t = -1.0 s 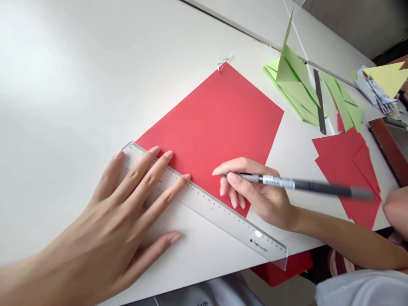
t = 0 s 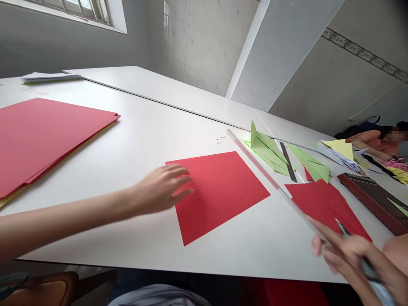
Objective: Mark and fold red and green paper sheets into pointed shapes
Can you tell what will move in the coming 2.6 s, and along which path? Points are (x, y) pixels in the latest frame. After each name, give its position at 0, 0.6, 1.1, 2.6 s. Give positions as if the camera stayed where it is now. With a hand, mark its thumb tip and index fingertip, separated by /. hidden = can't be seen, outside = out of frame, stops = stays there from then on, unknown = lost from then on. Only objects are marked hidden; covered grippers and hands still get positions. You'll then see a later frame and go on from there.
red paper sheet: (214, 189) (223, 179) (220, 182) (209, 172)
clear plastic ruler: (225, 200) (247, 178) (193, 217) (207, 221)
black and gray pen: (266, 273) (277, 250) (225, 252) (219, 211)
left hand: (189, 190)/(192, 183) (233, 216)/(227, 213) (201, 201)/(194, 169) (189, 223)/(200, 209)

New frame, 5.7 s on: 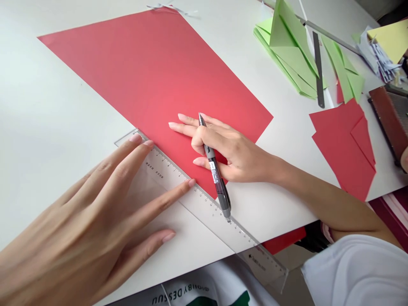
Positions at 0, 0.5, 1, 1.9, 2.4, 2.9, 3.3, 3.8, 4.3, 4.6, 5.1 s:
red paper sheet: (169, 89) (168, 89) (169, 88) (123, 87) stops
clear plastic ruler: (198, 204) (198, 205) (198, 206) (180, 204) (182, 200) (179, 200) stops
black and gray pen: (215, 170) (214, 170) (213, 170) (229, 119) (176, 90) (176, 90) (177, 90) (177, 90) (176, 90) (176, 90) (170, 81)
left hand: (167, 219)/(194, 185) (165, 218)/(194, 185) (165, 219)/(191, 184) (154, 231)/(178, 192) (168, 232)/(180, 192) (167, 233)/(180, 190) (165, 235)/(178, 193) (166, 233)/(179, 191) (165, 232)/(178, 190) (163, 233)/(179, 192) (161, 232)/(180, 189)
right hand: (199, 158)/(181, 158) (199, 157)/(181, 158) (197, 156)/(184, 159) (164, 115)/(141, 125) (128, 118)/(147, 135) (127, 118)/(146, 135) (127, 117)/(148, 135) (126, 118)/(147, 135) (124, 118)/(146, 136) (124, 118)/(146, 137) (126, 106)/(135, 122)

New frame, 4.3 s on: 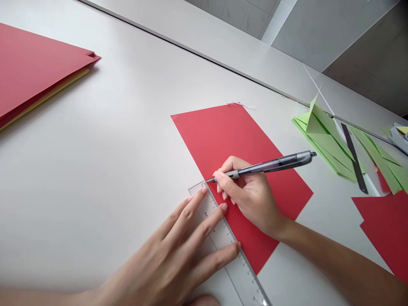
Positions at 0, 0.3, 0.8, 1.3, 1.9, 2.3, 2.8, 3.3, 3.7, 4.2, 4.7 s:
red paper sheet: (235, 151) (235, 151) (235, 151) (250, 167) (243, 190) (230, 182) (229, 186) (236, 189) (246, 244) (246, 229) (246, 229)
clear plastic ruler: (233, 255) (233, 255) (233, 257) (216, 277) (172, 285) (161, 277) outside (193, 269) (217, 233) (218, 266) (216, 268)
black and gray pen: (261, 167) (261, 167) (263, 165) (291, 194) (277, 205) (261, 190) (324, 208) (329, 201) stops
left hand: (209, 287)/(238, 245) (209, 289)/(239, 248) (208, 286)/(241, 245) (172, 259)/(206, 228) outside outside outside outside/(237, 301) outside/(234, 268) (183, 276)/(176, 222) (183, 278)/(172, 223)
right hand: (217, 173)/(225, 188) (217, 173)/(225, 189) (223, 167)/(223, 177) (262, 187)/(269, 185) (255, 194)/(261, 186) (263, 178)/(270, 171) (301, 189)/(299, 166) (249, 228)/(254, 201) (237, 274)/(216, 221) outside/(206, 273) (250, 293)/(209, 272)

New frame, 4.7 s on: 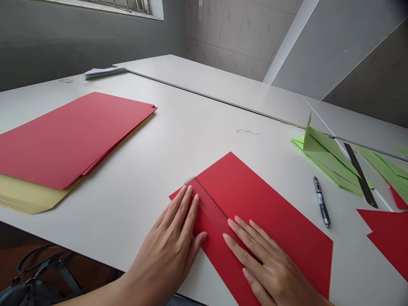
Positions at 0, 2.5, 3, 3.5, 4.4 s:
clear plastic ruler: (228, 234) (244, 203) (245, 203) (249, 219) (236, 219)
right hand: (254, 260)/(223, 239) (267, 235)/(249, 203) (267, 235)/(249, 203) (263, 242)/(246, 205) (279, 211)/(271, 185)

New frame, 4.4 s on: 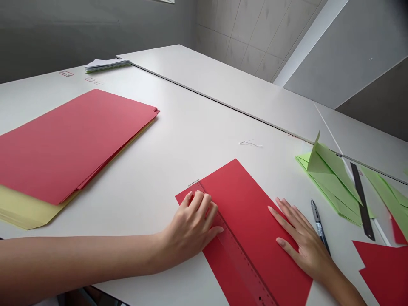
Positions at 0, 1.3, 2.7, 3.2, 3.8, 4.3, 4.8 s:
red paper sheet: (245, 228) (245, 228) (247, 229) (247, 242) (247, 246) (243, 245) (247, 242)
clear plastic ruler: (231, 247) (231, 242) (237, 253) (237, 254) (238, 257) (239, 255) (240, 249)
left hand: (220, 226)/(208, 210) (220, 224)/(209, 209) (220, 220)/(209, 212) (221, 223)/(209, 210) (222, 223)/(209, 209) (221, 223)/(219, 197) (225, 222)/(223, 197)
right hand: (275, 236)/(270, 208) (236, 290)/(224, 245) (233, 151)/(237, 155) (249, 198)/(229, 193) (244, 217)/(227, 211) (248, 216)/(230, 212) (251, 219)/(236, 214)

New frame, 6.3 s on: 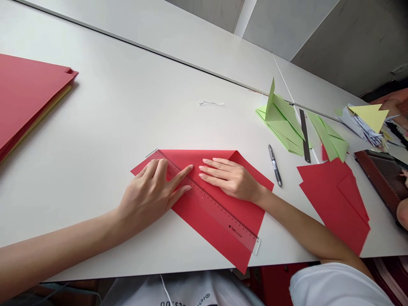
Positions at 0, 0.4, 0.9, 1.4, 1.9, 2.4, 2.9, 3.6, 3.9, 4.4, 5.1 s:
red paper sheet: (214, 196) (211, 199) (211, 197) (211, 197) (212, 197) (213, 195) (213, 196) (214, 202) (214, 205) (211, 205) (214, 203)
clear plastic ruler: (204, 200) (203, 201) (203, 201) (203, 201) (203, 200) (204, 202) (204, 202) (205, 207) (205, 211) stops
left hand: (187, 186)/(191, 167) (184, 185)/(187, 167) (181, 183)/(188, 166) (183, 182)/(188, 165) (182, 182)/(188, 165) (186, 185)/(191, 166) (185, 186)/(191, 166) (186, 188)/(188, 166) (186, 190)/(187, 169) (186, 189)/(178, 176) (185, 191)/(188, 170)
right hand: (215, 177)/(201, 178) (197, 188)/(187, 166) (193, 182)/(188, 154) (217, 169)/(212, 146) (224, 164)/(222, 143) (226, 164)/(229, 140) (206, 194)/(192, 180) (208, 192)/(193, 181) (206, 190)/(194, 171) (176, 173)/(163, 156) (225, 159)/(223, 159)

